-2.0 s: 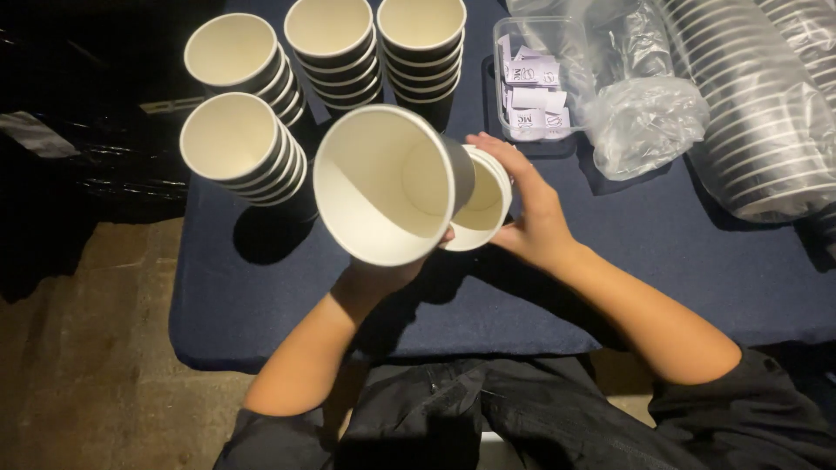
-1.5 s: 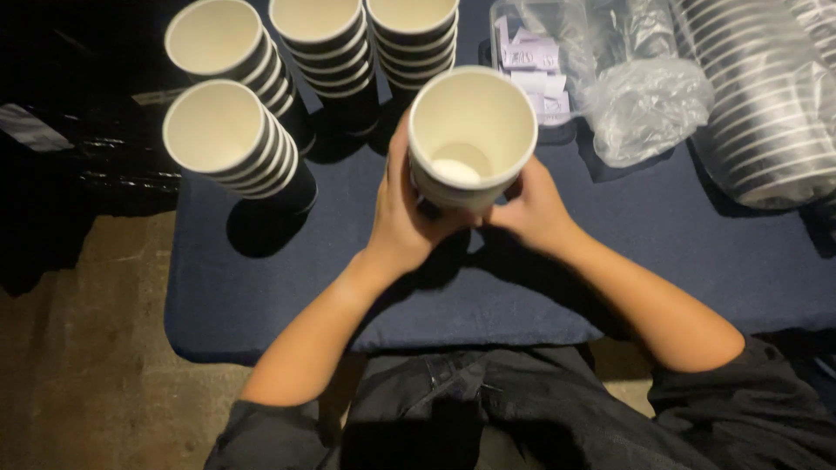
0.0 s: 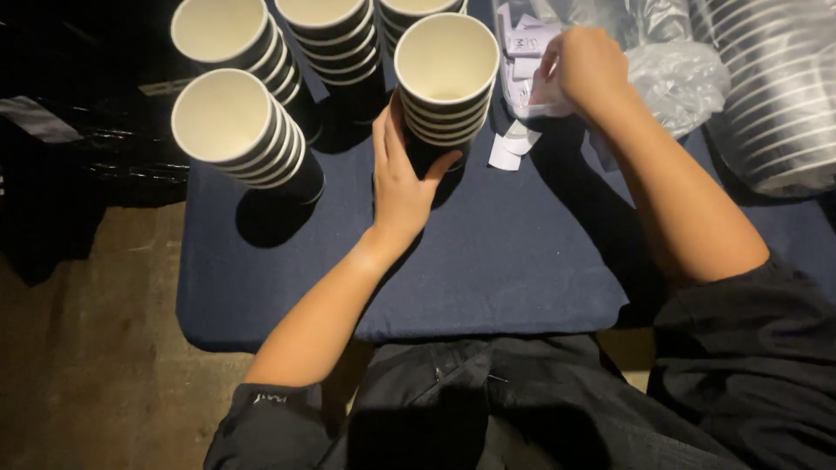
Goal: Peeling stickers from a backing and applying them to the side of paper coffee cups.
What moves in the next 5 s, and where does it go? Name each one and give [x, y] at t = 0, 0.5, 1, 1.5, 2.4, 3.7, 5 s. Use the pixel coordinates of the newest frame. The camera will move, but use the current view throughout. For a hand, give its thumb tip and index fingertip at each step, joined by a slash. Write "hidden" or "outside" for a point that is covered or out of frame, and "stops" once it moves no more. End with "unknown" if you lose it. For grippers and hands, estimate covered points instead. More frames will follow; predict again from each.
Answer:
white logo sticker: [545, 86] [553, 72] [530, 120] [501, 180] [473, 160] stops
left hand: [456, 149]/[396, 95] [440, 148]/[387, 96] [463, 180]/[480, 176] [499, 209]/[499, 201] [478, 183]/[482, 177] stops
right hand: [541, 103]/[542, 83] [566, 65]/[561, 68] [534, 127]/[527, 112] [507, 173]/[504, 157] [486, 187]/[485, 178] stops

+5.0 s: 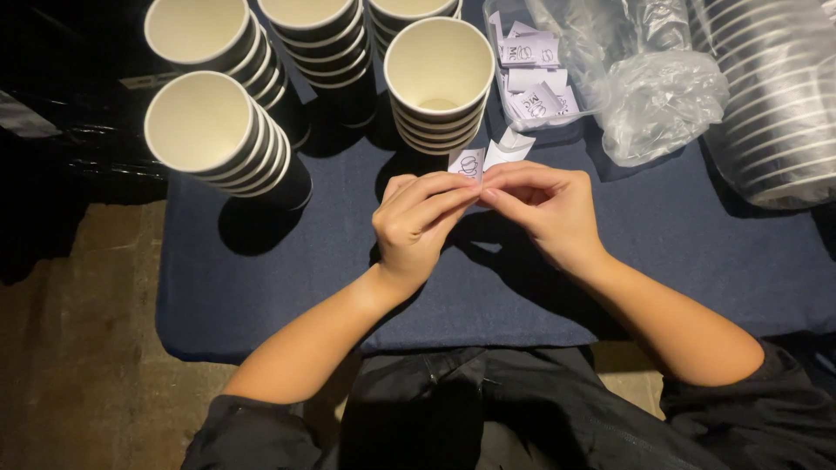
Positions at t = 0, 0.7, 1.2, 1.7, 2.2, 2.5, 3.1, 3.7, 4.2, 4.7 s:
white logo sticker: [466, 164] [464, 164] [467, 164] [463, 176] [478, 191] [476, 187] [482, 189] [484, 194] [487, 187] [493, 178]
white sticker backing paper: hidden hidden hidden [487, 185] [502, 165] [510, 171] stops
left hand: [472, 192]/[478, 192] [469, 191]/[480, 191] [474, 194]/[485, 190] [478, 200]/[496, 200] [463, 193]/[469, 190] [458, 174]/[456, 176] [466, 180]/[464, 181] [464, 187]/[477, 188] [466, 183]/[404, 133] [466, 164]/[406, 102]
right hand: [480, 195]/[482, 187] [480, 194]/[482, 187] [485, 194]/[486, 188] [489, 200]/[489, 203] [519, 171]/[520, 172] [495, 177]/[491, 146] [506, 176]/[510, 167] [515, 174]/[506, 155] [503, 179]/[504, 178] [507, 172]/[511, 167]

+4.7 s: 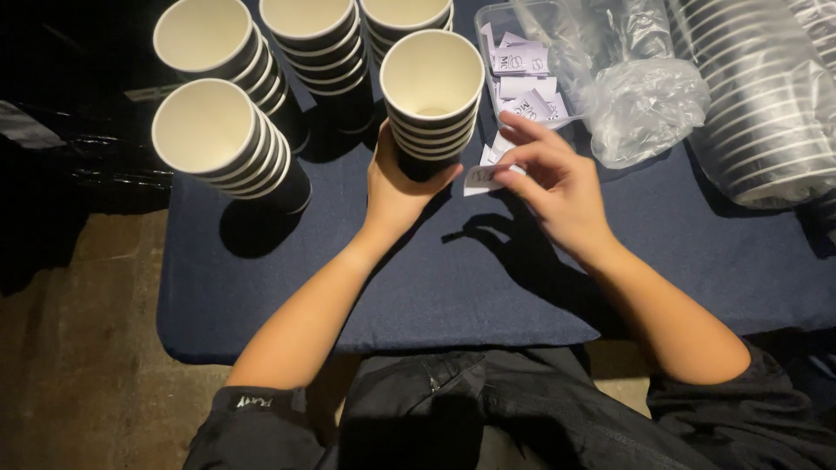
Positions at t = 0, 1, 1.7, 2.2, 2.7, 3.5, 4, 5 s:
stack of black paper cups: [431, 117] [420, 122] [416, 99] [455, 103] [461, 114] [452, 116] [464, 141] [458, 123]
black paper cup: [432, 78] [415, 48] [405, 13] [462, 11] [455, 39] [438, 36] [456, 57] [448, 39]
black paper cup: [427, 166] [425, 187] [425, 169] [449, 177] [463, 175] [464, 177] [471, 215] [464, 195]
white logo sticker: [483, 179] [488, 212] [477, 257] [496, 234] [499, 208] [529, 163] [530, 132] hidden
left hand: [459, 167]/[400, 109] [444, 197]/[413, 130] [423, 184]/[404, 125] [414, 176]/[447, 144] [449, 176]/[450, 155] [453, 175]/[456, 150] [443, 216]/[455, 162] [439, 193]/[451, 142]
right hand: [497, 173]/[500, 168] [503, 192]/[497, 197] [490, 250]/[477, 246] [507, 221]/[501, 209] [526, 190]/[573, 153] [553, 145]/[548, 145] [534, 139]/[535, 136] [501, 154]/[508, 149]

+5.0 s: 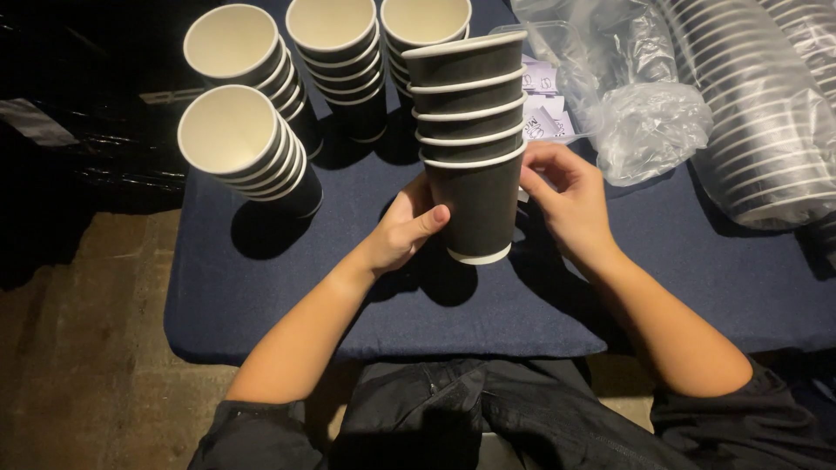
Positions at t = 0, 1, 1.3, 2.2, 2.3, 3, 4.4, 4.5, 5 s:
stack of black paper cups: [470, 137] [470, 126] [471, 128] [470, 127] [471, 127] [455, 116] [450, 118] [451, 118] [467, 127]
black paper cup: [465, 59] [466, 58] [468, 57] [467, 58] [467, 58] [432, 49] [430, 54] [431, 54] [461, 54]
black paper cup: [475, 206] [474, 182] [474, 183] [475, 185] [475, 185] [469, 174] [466, 176] [466, 176] [472, 187]
white logo sticker: hidden [493, 195] [493, 195] [493, 191] [493, 191] [486, 176] [483, 180] [484, 180] [481, 193]
left hand: [449, 203]/[463, 155] [459, 180]/[460, 164] [460, 180]/[461, 165] [462, 182]/[461, 162] [462, 182]/[462, 162] [458, 179]/[456, 150] [455, 186]/[446, 143] [456, 186]/[445, 144] [453, 186]/[458, 157]
right hand: [511, 168]/[517, 164] [505, 198]/[555, 168] [503, 197]/[558, 173] [503, 193]/[562, 173] [503, 193]/[563, 176] [482, 210]/[543, 140] [452, 235]/[500, 152] [451, 231]/[499, 154] [469, 221]/[452, 195]

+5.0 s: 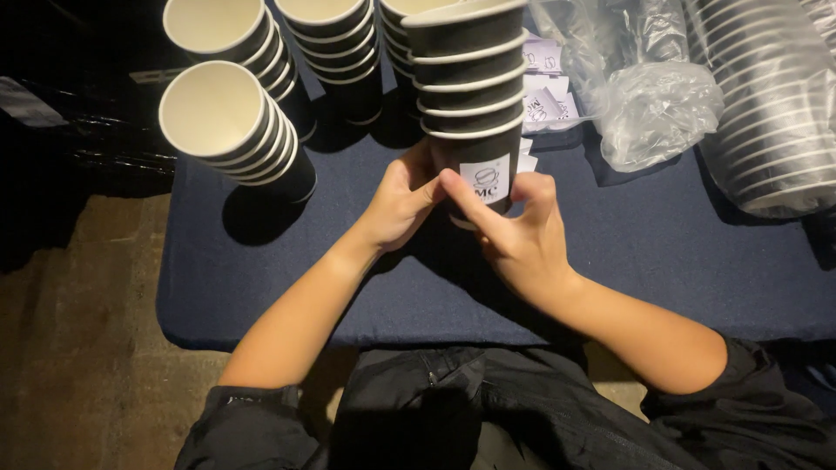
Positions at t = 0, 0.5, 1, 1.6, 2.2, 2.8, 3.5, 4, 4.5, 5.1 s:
stack of black paper cups: [470, 107] [466, 107] [462, 97] [453, 97] [528, 143] [605, 107] [486, 181] [460, 209] [445, 143] [437, 124]
black paper cup: [465, 26] [451, 25] [449, 22] [443, 14] [566, 101] [678, 71] [483, 179] hidden hidden hidden
black paper cup: [475, 172] [475, 169] [471, 162] [462, 169] [486, 191] [472, 200] [359, 207] [468, 154] [448, 99] [441, 77]
white logo sticker: [485, 179] [483, 175] [485, 166] [464, 173] [496, 214] [475, 224] hidden hidden hidden hidden
left hand: [454, 171]/[461, 141] [461, 173]/[461, 133] [452, 163]/[449, 131] [431, 162]/[450, 135] [499, 222]/[472, 127] [486, 239]/[477, 162] [369, 229]/[387, 154] [483, 224]/[418, 104] [477, 197]/[436, 119] [462, 167]/[417, 104]
right hand: [471, 208]/[454, 181] [471, 200]/[488, 148] [474, 210]/[459, 176] [516, 222]/[507, 187] [519, 179]/[539, 127] [571, 148]/[590, 100] [472, 208]/[504, 131] [461, 220]/[476, 156] [467, 182]/[469, 133] [541, 103]/[548, 90]

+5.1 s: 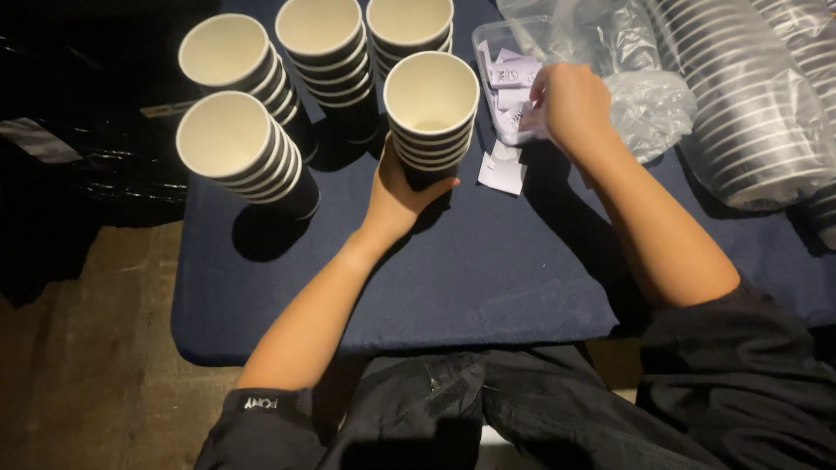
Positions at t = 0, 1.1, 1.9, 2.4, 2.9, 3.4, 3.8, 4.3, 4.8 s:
white logo sticker: [532, 117] [494, 206] [480, 198] [468, 181] [467, 180] [466, 179] [467, 179] [466, 180] [472, 184]
left hand: [456, 180]/[411, 123] [475, 210]/[494, 206] [472, 200]/[478, 189] [473, 201]/[478, 197] [469, 204]/[478, 198] [469, 204]/[478, 198] [469, 203]/[477, 200] [468, 206]/[476, 200] [483, 208]/[479, 200]
right hand: [528, 117]/[534, 105] [493, 185]/[479, 184] [486, 205]/[480, 208] [480, 210]/[479, 201] stops

